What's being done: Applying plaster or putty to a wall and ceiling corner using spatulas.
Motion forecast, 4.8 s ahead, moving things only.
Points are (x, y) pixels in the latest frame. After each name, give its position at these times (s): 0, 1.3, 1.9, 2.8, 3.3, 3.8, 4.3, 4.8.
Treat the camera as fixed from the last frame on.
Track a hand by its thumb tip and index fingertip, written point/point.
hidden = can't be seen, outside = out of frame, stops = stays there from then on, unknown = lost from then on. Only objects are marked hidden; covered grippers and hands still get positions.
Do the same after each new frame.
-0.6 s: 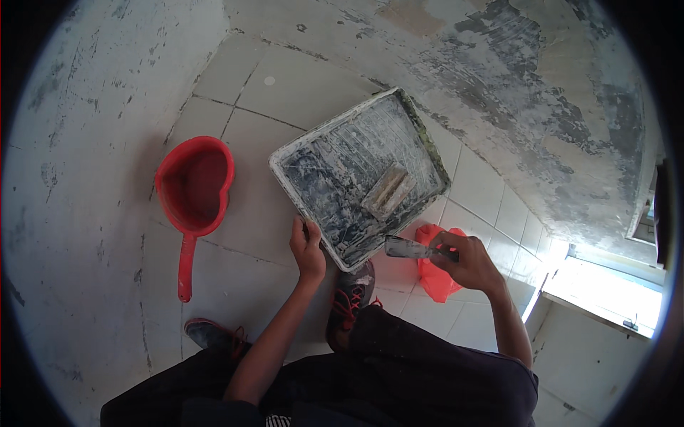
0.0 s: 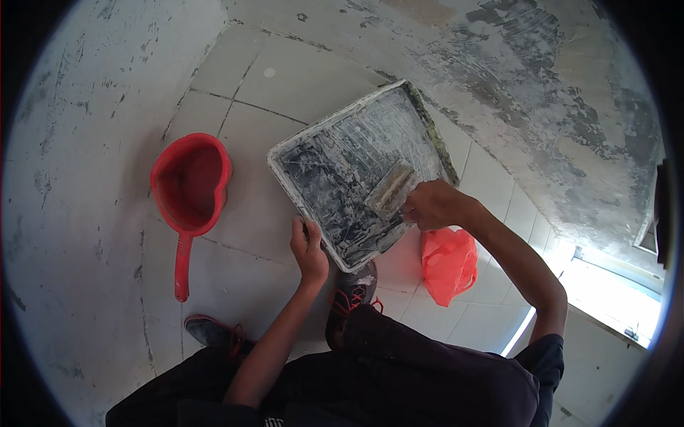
metal putty knife with dark handle: hidden (533, 90) (515, 74) (507, 62) (519, 46) (516, 70) (514, 66) (535, 25)
left hand: (311, 219)/(314, 230) (287, 237)/(279, 232) stops
right hand: (422, 220)/(412, 218) (531, 116)/(523, 100) (514, 87)/(512, 80) (509, 76)/(505, 68) (517, 67)/(514, 60) (513, 78)/(509, 70) (513, 79)/(511, 72) (543, 60)/(543, 52)

